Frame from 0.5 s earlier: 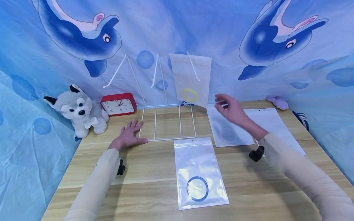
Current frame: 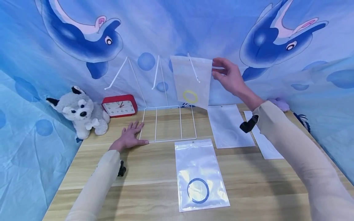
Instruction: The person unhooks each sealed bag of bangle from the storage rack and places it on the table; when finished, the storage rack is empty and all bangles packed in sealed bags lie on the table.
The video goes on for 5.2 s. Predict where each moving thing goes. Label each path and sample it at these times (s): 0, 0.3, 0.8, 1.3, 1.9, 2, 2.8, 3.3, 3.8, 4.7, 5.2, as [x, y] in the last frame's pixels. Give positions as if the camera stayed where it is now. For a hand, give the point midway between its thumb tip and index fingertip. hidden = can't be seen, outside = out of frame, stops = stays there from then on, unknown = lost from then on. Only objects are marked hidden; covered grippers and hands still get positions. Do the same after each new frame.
white sealed bag with yellow bangle: [192, 81] [192, 81] [192, 81] [192, 82] [193, 87] [194, 89] [196, 98] [198, 104] [200, 108] [169, 131] [142, 160]
right hand: [210, 66] [204, 61] [200, 58] [200, 59] [202, 64] [203, 65] [207, 73] [210, 77] [213, 80] [181, 107] [155, 139]

